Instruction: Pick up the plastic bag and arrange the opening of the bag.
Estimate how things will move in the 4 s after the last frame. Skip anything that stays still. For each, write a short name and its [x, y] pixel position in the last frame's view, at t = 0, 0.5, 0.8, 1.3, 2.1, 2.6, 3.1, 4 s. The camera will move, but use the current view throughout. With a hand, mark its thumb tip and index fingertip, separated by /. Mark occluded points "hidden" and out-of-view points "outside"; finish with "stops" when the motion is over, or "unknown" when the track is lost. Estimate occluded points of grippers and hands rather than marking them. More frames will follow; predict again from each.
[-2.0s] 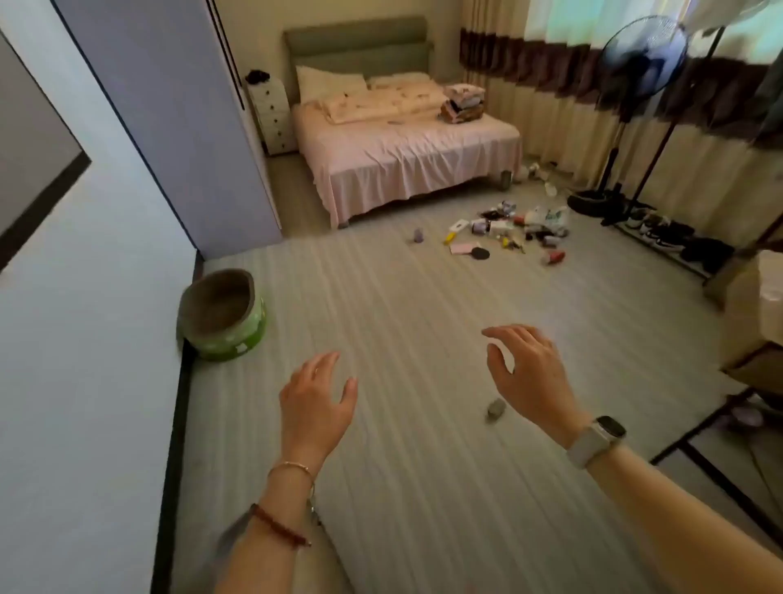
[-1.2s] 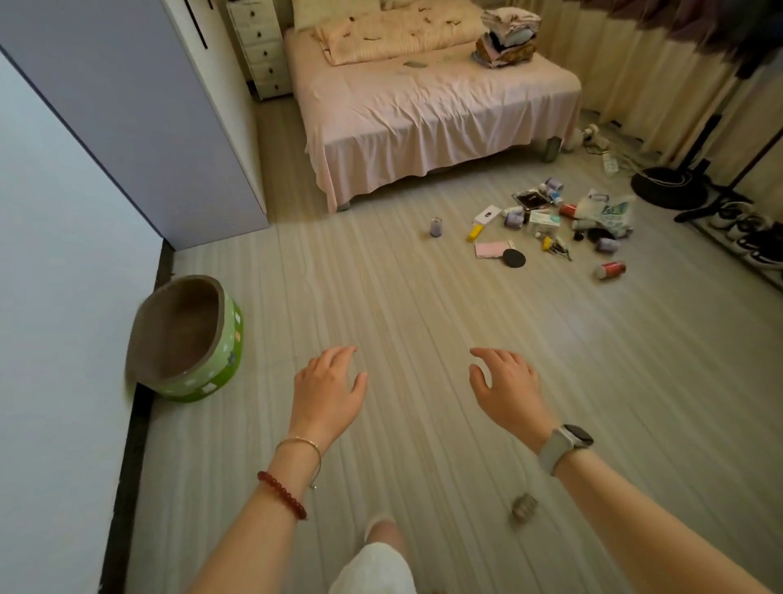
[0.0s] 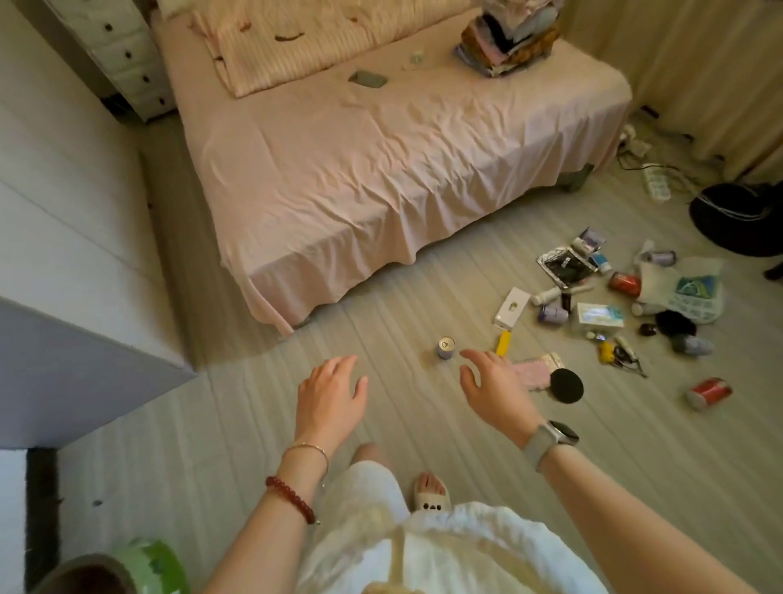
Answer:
white plastic bag with blue logo: [683, 288] [683, 288] [683, 288] [683, 288] [683, 288] [683, 288] [677, 285] [712, 283]
left hand: [363, 372]/[354, 350] [404, 164]/[404, 157] [483, 116]/[486, 115] [665, 58]/[669, 61] outside [755, 229]/[761, 241] [696, 279]/[709, 294] [750, 271]/[746, 276]
right hand: [464, 366]/[461, 351] [475, 196]/[482, 196] [533, 150]/[540, 158] [697, 98]/[699, 112] [779, 130]/[773, 145] [687, 225]/[680, 236] [663, 273]/[665, 288] [684, 279]/[681, 285]

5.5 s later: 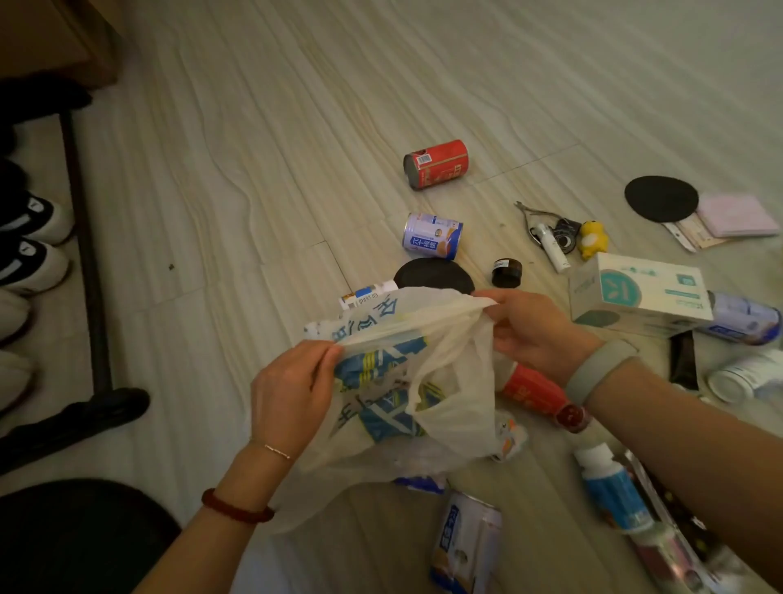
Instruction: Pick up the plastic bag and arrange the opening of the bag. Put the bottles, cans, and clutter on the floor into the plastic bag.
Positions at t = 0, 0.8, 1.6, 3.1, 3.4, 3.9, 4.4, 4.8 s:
white plastic bag with blue logo: [398, 386] [255, 425] [269, 383] [314, 391] stops
pink and orange mini fan: [391, 396] [391, 396] [391, 396] [444, 339] [460, 272] [435, 225] [291, 386] [284, 374]
lavender drink can: [420, 481] [420, 481] [420, 481] [503, 397] [518, 342] [516, 324] [350, 367] [341, 346]
left hand: [337, 347]/[337, 357] [171, 357]/[160, 375] [273, 409]/[247, 340] [468, 373]/[444, 291] [482, 301]/[449, 203] [477, 266]/[419, 155] [324, 415]/[294, 341] [294, 360]/[272, 337]
right hand: [482, 314]/[463, 295] [312, 341]/[312, 344] [322, 395]/[295, 342] [485, 433]/[518, 347] [499, 367]/[545, 301] [489, 350]/[546, 282] [352, 406]/[330, 334] [344, 382]/[324, 316]

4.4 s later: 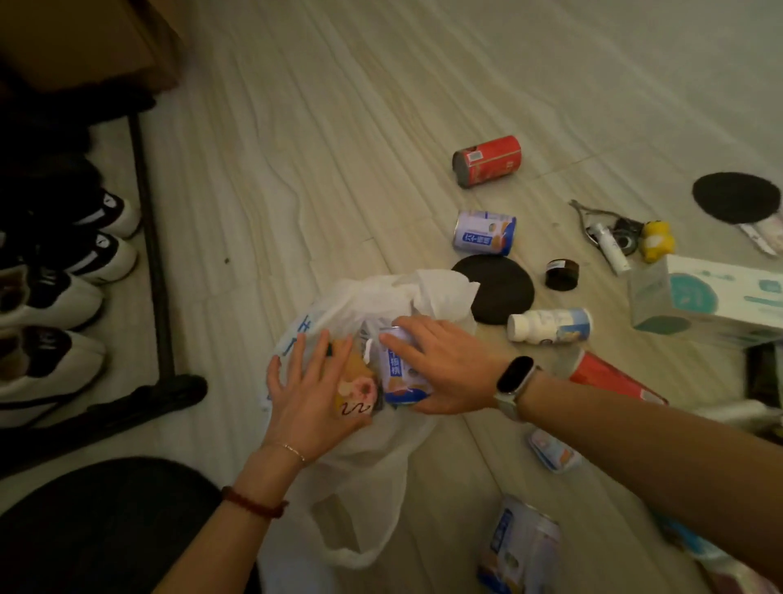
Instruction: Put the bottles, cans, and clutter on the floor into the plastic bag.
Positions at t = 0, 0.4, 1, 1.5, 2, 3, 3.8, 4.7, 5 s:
white plastic bag with blue logo: [361, 398] [361, 398] [397, 391] [431, 368] [431, 368] [431, 368] [430, 366] [416, 368] [416, 368]
pink and orange mini fan: [354, 382] [342, 371] [394, 349] stops
lavender drink can: [403, 365] [391, 344] [435, 352] stops
lavender drink can: [519, 546] [519, 546] [519, 546] [519, 546] [519, 546] [519, 546] [519, 546] [522, 550] [528, 467]
white pill bottle with barcode: [427, 290] [427, 290] [427, 290] [449, 280] [443, 260] [406, 318] stops
white bottle with pale blue label: [549, 326] [549, 326] [549, 326] [539, 325] [549, 276] [486, 383] stops
red porridge can: [612, 380] [612, 380] [612, 380] [612, 380] [612, 380] [612, 380] [612, 380] [608, 391] [637, 362]
left hand: [376, 412]/[347, 337] [344, 356]/[322, 332] [391, 324]/[375, 311] [459, 284]/[437, 263] [465, 266]/[445, 242] [391, 368]/[348, 325] [365, 295]/[362, 306] outside/[545, 530] [549, 501]/[542, 421]
right hand: [405, 404]/[383, 332] [394, 380]/[375, 313] [441, 390]/[430, 344] [530, 340]/[527, 302] [526, 274]/[545, 243] [483, 346]/[491, 304] [529, 298]/[519, 280] [589, 409]/[609, 355] [611, 343]/[655, 297]

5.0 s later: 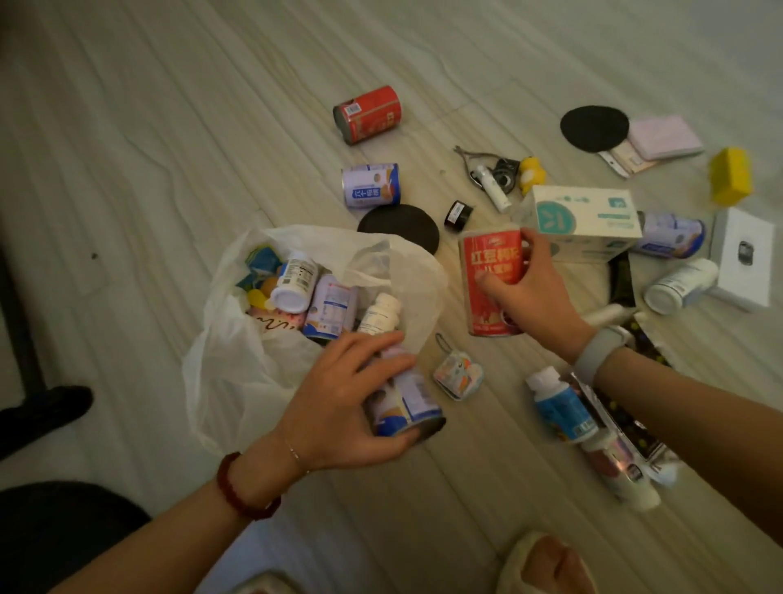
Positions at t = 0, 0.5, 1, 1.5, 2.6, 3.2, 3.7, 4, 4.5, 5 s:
white plastic bag with blue logo: [306, 331] [306, 331] [322, 327] [297, 334] [284, 352] stops
lavender drink can: [401, 394] [292, 361] [245, 387] stops
red porridge can: [493, 282] [338, 325] [294, 329] [239, 334] [243, 325] stops
small colorful keychain case: [458, 375] [458, 375] [458, 375] hidden [454, 366] [473, 304] [472, 302] [480, 281] [386, 294] [285, 331]
stack of round black-backed coasters: [399, 229] [399, 229] [399, 229] [399, 229] [399, 229] [402, 232] [401, 222] [403, 204] [307, 351] [301, 371]
left hand: [422, 420]/[414, 352] [307, 360]/[276, 330] [222, 339]/[215, 364] [150, 327]/[164, 333] [419, 344]/[404, 334] [411, 269]/[398, 228] [399, 239]/[392, 235] [387, 204]/[374, 220] [288, 314]/[298, 277] [237, 295]/[219, 263]
right hand: [474, 270]/[509, 221] [325, 341]/[331, 254] [281, 343]/[285, 260] [300, 380]/[270, 342] [450, 379]/[441, 334] [468, 311]/[468, 272] [469, 301]/[468, 277] [470, 287]/[477, 251] [369, 304]/[372, 266] [278, 344]/[281, 313]

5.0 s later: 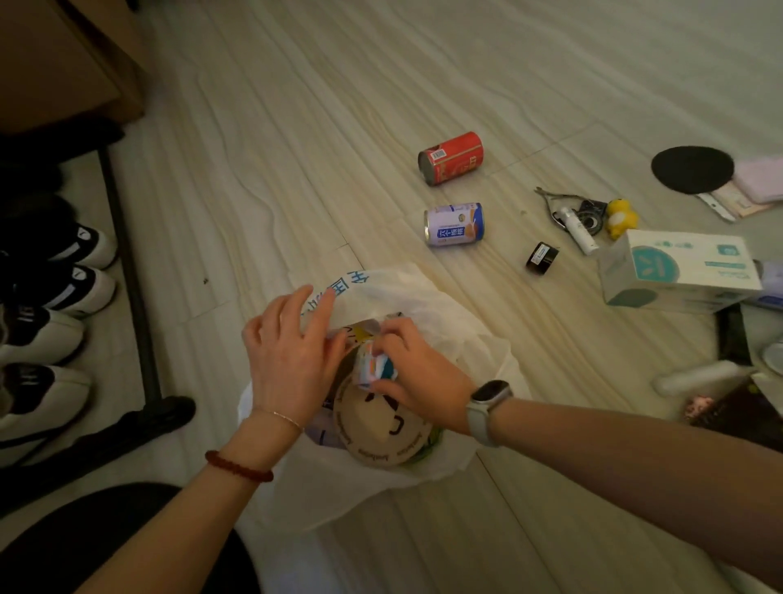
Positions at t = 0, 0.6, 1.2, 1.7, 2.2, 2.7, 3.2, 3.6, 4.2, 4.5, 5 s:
white plastic bag with blue logo: [373, 398] [373, 398] [373, 398] [373, 398] [373, 398] [373, 398] [383, 389] [395, 355] [386, 353] [387, 351] [394, 321]
bright blue pill bottle: hidden hidden [682, 490] [655, 416] [381, 370] [337, 346] [335, 339] stops
white bottle with shiny pink label: [734, 555] [734, 555] [734, 555] [680, 473] [446, 376] [381, 340] [427, 304] stops
left hand: [337, 328]/[323, 297] [413, 329]/[405, 287] [630, 505]/[688, 466] [646, 441]/[637, 391] [378, 394]/[357, 358] [333, 345]/[290, 313] [302, 311]/[308, 312] [300, 254]/[314, 254] [334, 278]/[314, 248] [304, 293]/[307, 322] [254, 191]/[271, 243]
right hand: [371, 377]/[373, 347] [478, 357]/[463, 328] [775, 478]/outside [657, 464]/[679, 420] [426, 374]/[435, 325] [372, 351]/[377, 291] [463, 347]/[462, 340] [518, 231]/[507, 233] [373, 245]/[427, 195] [446, 300]/[443, 245] [497, 208]/[471, 187]

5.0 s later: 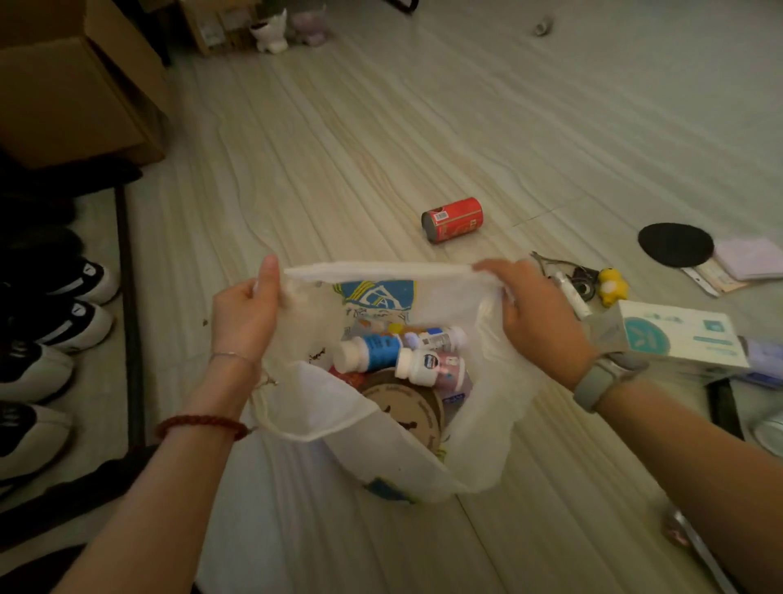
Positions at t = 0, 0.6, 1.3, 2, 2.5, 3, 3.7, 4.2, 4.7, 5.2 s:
white plastic bag with blue logo: [391, 374] [397, 405] [393, 407] [368, 383] [368, 383] [368, 383] [368, 383] [368, 383] [349, 400] [357, 394]
slim white tube: [699, 453] [699, 453] [699, 453] [699, 453] [697, 454] [633, 419] [568, 332] [395, 393] hidden hidden
black and silver foil snack pouch: [773, 531] [773, 531] [773, 531] [773, 531] outside outside [768, 332] [584, 280] [440, 337] [351, 399]
left hand: [271, 251]/[281, 300] [309, 328]/[325, 341] [312, 309]/[306, 310] [621, 409]/[604, 386] [684, 457]/[669, 440] [627, 432]/[618, 413] [562, 350]/[556, 326] [388, 387]/[379, 374] [345, 427]/[324, 446] [350, 444]/[338, 445]
right hand: [500, 282]/[475, 259] [493, 329]/[486, 331] [465, 327]/[466, 324] [728, 471]/[730, 439] [717, 496]/[757, 494] [698, 473]/[757, 493] [746, 345]/[752, 303] [619, 290]/[606, 261] [490, 316]/[468, 298] [374, 390]/[374, 354]

